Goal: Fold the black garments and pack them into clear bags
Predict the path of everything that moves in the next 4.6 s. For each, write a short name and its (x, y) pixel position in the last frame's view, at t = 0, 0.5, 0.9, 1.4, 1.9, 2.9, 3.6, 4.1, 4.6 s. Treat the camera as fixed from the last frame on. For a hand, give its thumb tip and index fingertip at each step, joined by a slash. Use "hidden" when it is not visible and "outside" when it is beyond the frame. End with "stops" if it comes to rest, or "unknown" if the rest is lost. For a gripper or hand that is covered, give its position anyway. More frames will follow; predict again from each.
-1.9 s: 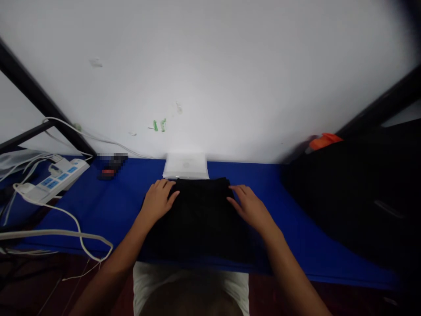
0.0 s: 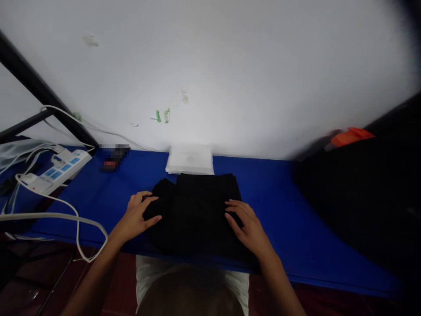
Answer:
black garment: (200, 200) (200, 201) (195, 201) (199, 203) (211, 206) (216, 216) (212, 219) (207, 208) (211, 207)
clear plastic bag: (190, 160) (190, 160) (190, 160) (190, 160) (190, 160) (191, 160) (208, 186) (198, 186) (209, 202)
left hand: (159, 215)/(158, 200) (155, 216)/(150, 211) (156, 191)/(152, 182) (177, 205)/(165, 197) (194, 206)/(198, 199) (183, 171)/(184, 172) (193, 211)/(211, 198) (182, 213)/(202, 199) (194, 232)/(223, 216)
right hand: (227, 215)/(225, 212) (229, 214)/(226, 211) (224, 222)/(220, 211) (223, 220)/(221, 211) (227, 219)/(219, 210) (230, 234)/(209, 208) (221, 235)/(205, 214) (222, 217)/(206, 197) (199, 216)/(188, 205)

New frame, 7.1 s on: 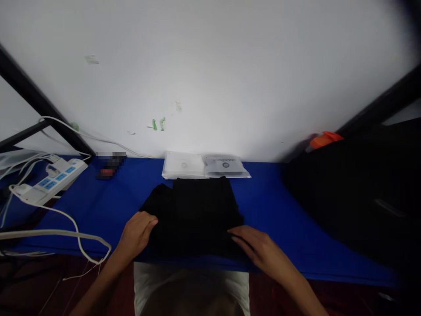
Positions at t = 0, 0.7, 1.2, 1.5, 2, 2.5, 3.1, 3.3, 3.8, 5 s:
black garment: (197, 218) (201, 202) (198, 203) (198, 203) (198, 204) (196, 205) (199, 205) (199, 205) (196, 206) (215, 219)
left hand: (154, 219)/(157, 223) (174, 193)/(176, 192) (157, 197)/(158, 186) (155, 199)/(156, 193) (152, 205)/(157, 204) (155, 220)/(153, 208) (170, 206)/(172, 196) (174, 209)/(179, 205) (167, 210)/(159, 211) (173, 175)/(177, 174)
right hand: (236, 237)/(226, 232) (230, 191)/(225, 190) (227, 214)/(222, 214) (218, 213)/(213, 211) (219, 214)/(214, 212) (219, 214)/(215, 213) (219, 220)/(214, 216) (219, 220)/(214, 216) (221, 220)/(216, 214) (229, 240)/(209, 216)

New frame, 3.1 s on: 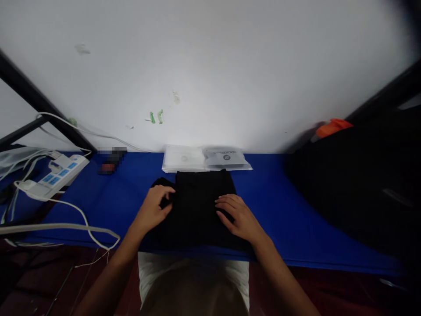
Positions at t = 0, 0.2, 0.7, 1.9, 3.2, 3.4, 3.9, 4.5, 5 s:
black garment: (199, 197) (200, 198) (196, 198) (215, 212) (207, 202) (205, 200) (213, 195) (200, 206) (226, 155)
clear plastic bag: (184, 158) (184, 158) (184, 158) (186, 159) (202, 194) (203, 196) (207, 195) (199, 206) (227, 155)
left hand: (170, 199)/(172, 190) (175, 202)/(179, 198) (167, 203)/(160, 204) (173, 169)/(177, 167) (193, 227)/(216, 209) (186, 216)/(201, 211) (185, 206)/(190, 211) (184, 214)/(191, 216) (185, 227)/(183, 201)
right hand: (219, 212)/(214, 208) (219, 212)/(215, 208) (221, 212)/(216, 206) (229, 231)/(209, 208) unknown

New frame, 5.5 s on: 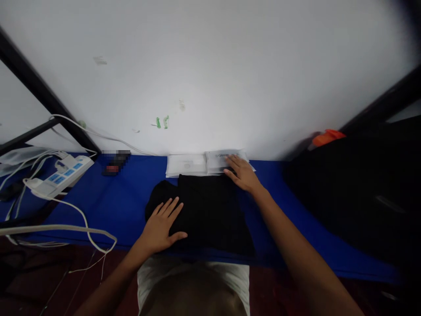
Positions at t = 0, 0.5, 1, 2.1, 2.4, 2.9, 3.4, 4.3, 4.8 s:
black garment: (204, 213) (204, 213) (202, 205) (200, 202) (198, 203) (197, 202) (200, 203) (197, 203) (209, 208)
left hand: (186, 235)/(184, 204) (161, 248)/(166, 244) (171, 192)/(176, 188) (159, 189)/(160, 185) (158, 211)/(159, 216) (154, 208)/(150, 208) (181, 205)/(180, 197) (168, 201)/(161, 202) (205, 219)/(207, 206)
right hand: (223, 172)/(223, 160) (233, 249)/(228, 242) (233, 196)/(230, 191) (225, 213)/(222, 210) (222, 213)/(221, 213) (228, 213)/(226, 204) (220, 220)/(215, 213) (222, 218)/(218, 212) (221, 221)/(214, 213)

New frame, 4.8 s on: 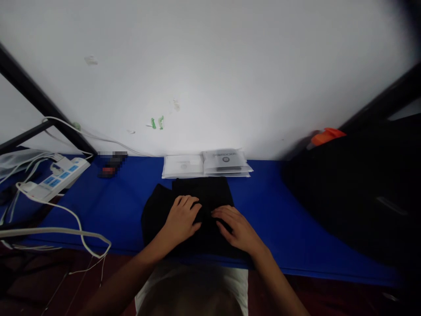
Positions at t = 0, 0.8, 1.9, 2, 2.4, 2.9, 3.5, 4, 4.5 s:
black garment: (205, 211) (211, 224) (206, 214) (206, 213) (209, 199) (195, 208) (229, 156) stops
clear plastic bag: (183, 166) (182, 166) (201, 205) (202, 205) (204, 199) (193, 207) (231, 155) stops
left hand: (201, 221)/(204, 208) (169, 175)/(176, 176) (185, 228)/(206, 218) (179, 221)/(195, 217) (183, 218)/(189, 222) (172, 220)/(176, 225) (176, 245)/(180, 220) (168, 249)/(174, 231) (154, 232)/(157, 232)
right hand: (217, 223)/(210, 215) (229, 243)/(201, 218) unknown

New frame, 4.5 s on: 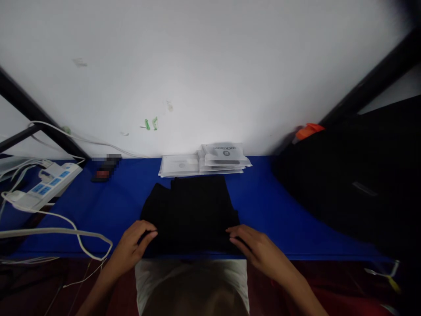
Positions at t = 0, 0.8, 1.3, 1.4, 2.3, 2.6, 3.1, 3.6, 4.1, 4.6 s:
black garment: (195, 217) (199, 201) (197, 203) (196, 203) (193, 203) (182, 202) (192, 204) (206, 205) (208, 207) (213, 214)
left hand: (154, 232)/(157, 232) (178, 185)/(180, 178) (165, 204)/(168, 200) (159, 195)/(157, 186) (155, 216)/(152, 213) (141, 189)/(129, 182) (160, 204)/(150, 198) (198, 224)/(196, 210) (199, 199)/(199, 196) (168, 176)/(173, 175)
right hand: (234, 238)/(228, 239) (224, 183)/(218, 182) (228, 222)/(226, 221) (225, 217)/(223, 217) (221, 212)/(218, 213) (220, 214)/(217, 213) (219, 214)/(217, 215) (221, 213)/(218, 215) (225, 224)/(211, 217) (232, 231)/(205, 207)

